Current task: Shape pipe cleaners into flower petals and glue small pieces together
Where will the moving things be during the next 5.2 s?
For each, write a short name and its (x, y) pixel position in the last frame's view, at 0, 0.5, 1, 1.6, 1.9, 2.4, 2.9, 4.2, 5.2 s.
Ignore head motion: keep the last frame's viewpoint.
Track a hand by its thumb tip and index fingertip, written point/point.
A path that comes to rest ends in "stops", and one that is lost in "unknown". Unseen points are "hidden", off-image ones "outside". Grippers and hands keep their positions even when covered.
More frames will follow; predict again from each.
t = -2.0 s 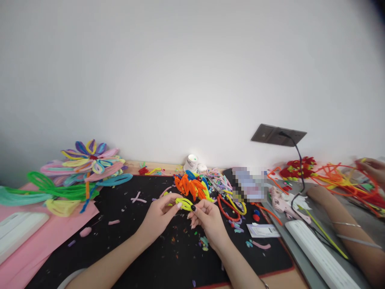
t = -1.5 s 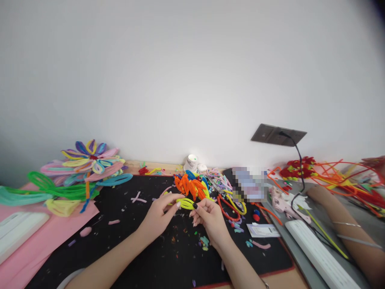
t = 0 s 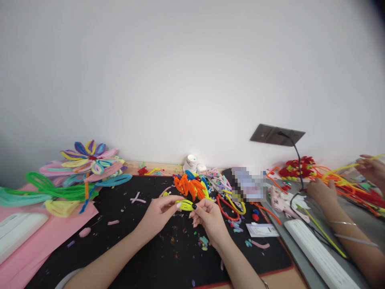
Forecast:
yellow pipe cleaner petal: (185, 206) (185, 206) (185, 205) (186, 205) (183, 215) (183, 216) stops
left hand: (181, 205)/(185, 201) (182, 204)/(185, 200) (183, 204)/(184, 198) (182, 205)/(183, 204) (183, 214)/(188, 219) (181, 216)/(177, 230) (181, 212)/(179, 225) (184, 213)/(182, 224) (187, 214)/(182, 230)
right hand: (191, 205)/(196, 211) (190, 206)/(196, 210) (190, 205)/(196, 211) (191, 204)/(196, 210) (183, 212)/(189, 218) (186, 216)/(191, 221) (188, 212)/(195, 222) stops

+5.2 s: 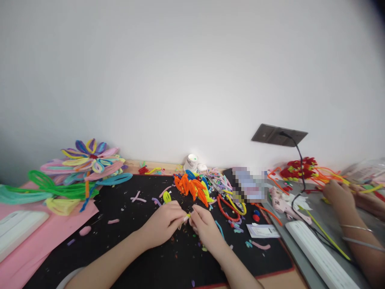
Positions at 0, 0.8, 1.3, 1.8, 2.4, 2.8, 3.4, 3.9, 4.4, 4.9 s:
yellow pipe cleaner petal: (186, 218) (184, 223) (179, 227) (176, 230) (189, 214) (179, 226) (176, 225) (180, 216) (183, 208) (184, 210)
left hand: (188, 214)/(182, 230) (188, 215)/(181, 231) (194, 218)/(184, 232) (193, 219)/(182, 233) (187, 211)/(187, 222) (194, 217)/(183, 229) (190, 218)/(181, 226) (175, 190)/(164, 201) (188, 219)/(187, 207) (188, 205)/(175, 216)
right hand: (188, 209)/(194, 223) (191, 213)/(197, 224) (192, 211)/(199, 223) (191, 213)/(196, 227) (190, 209)/(196, 219) (192, 212)/(197, 223) (190, 214)/(196, 229) (196, 207)/(199, 219) (194, 207)/(198, 219) (192, 209)/(194, 217)

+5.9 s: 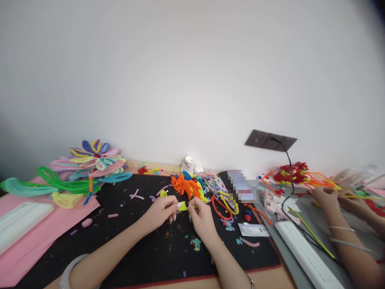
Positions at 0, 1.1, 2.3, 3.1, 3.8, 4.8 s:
yellow pipe cleaner petal: (182, 206) (181, 203) (200, 187) (190, 189) stops
short pink pipe cleaner: (162, 189) (162, 189) (162, 189) (166, 178) (172, 187) (171, 196)
left hand: (185, 204)/(174, 213) (180, 199)/(170, 211) (155, 181)/(157, 182) (162, 187)/(166, 189) (171, 195)/(174, 201) (176, 209)/(176, 214)
right hand: (188, 204)/(191, 212) (190, 204)/(194, 213) (204, 191)/(204, 201) (193, 188)/(190, 185) (181, 196)/(182, 204) (178, 202)/(173, 209)

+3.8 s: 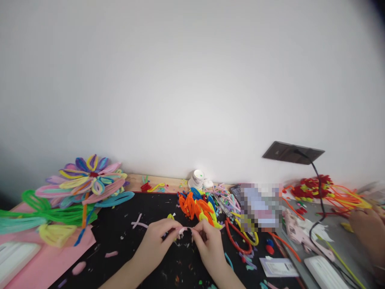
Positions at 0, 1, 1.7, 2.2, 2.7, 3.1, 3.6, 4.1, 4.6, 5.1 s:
short pink pipe cleaner: (183, 230) (183, 243) (184, 242) (184, 236) (182, 236) (184, 241) (185, 243) (186, 240) (187, 253) (186, 241)
left hand: (180, 227)/(183, 235) (187, 250)/(186, 253) (190, 243)/(182, 248) (187, 229)/(183, 235) (183, 231)/(182, 229) (180, 235)/(182, 238) (181, 238)/(183, 245) (182, 237)/(181, 237) (185, 249)/(182, 249) (187, 235)/(183, 225)
right hand: (192, 227)/(193, 238) (189, 236)/(183, 246) (189, 239)/(186, 251) (190, 235)/(187, 245) (191, 236)/(191, 249) (192, 234)/(193, 244) (191, 234)/(193, 242) (192, 232)/(194, 243) (189, 236)/(193, 244) (192, 236)/(193, 248)

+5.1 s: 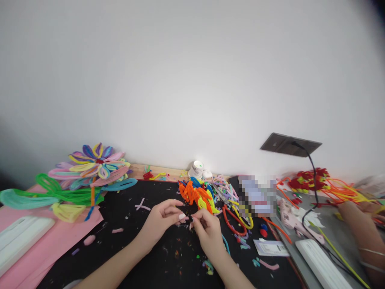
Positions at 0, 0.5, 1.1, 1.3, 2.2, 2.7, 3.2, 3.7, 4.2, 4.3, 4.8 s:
short pink pipe cleaner: (186, 218) (186, 221) (185, 220) (186, 222) (185, 218) (187, 228) (186, 220) (188, 218) (186, 221) stops
left hand: (187, 215)/(183, 207) (186, 219)/(185, 225) (184, 218)/(185, 220) (183, 218)/(186, 224) (188, 211)/(183, 222) (192, 221)/(182, 232) (190, 213)/(183, 226) (189, 211)/(186, 226) (192, 216)/(181, 232) (193, 218)/(180, 234) (190, 212)/(182, 226)

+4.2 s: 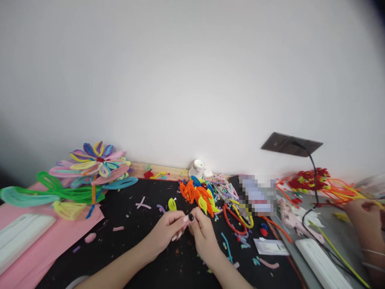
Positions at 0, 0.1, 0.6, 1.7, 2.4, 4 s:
short pink pipe cleaner: (186, 220) (186, 222) (185, 219) (185, 216) (186, 230) (182, 216)
left hand: (193, 214)/(181, 230) (193, 217)/(181, 232) (191, 211)/(182, 225) (190, 212)/(181, 227) (192, 223)/(180, 236) (188, 212)/(185, 216)
right hand: (190, 215)/(192, 229) (189, 215)/(192, 229) (190, 217)/(192, 228) (186, 218)/(189, 229) (179, 227)/(192, 232) (295, 222)/(291, 218)

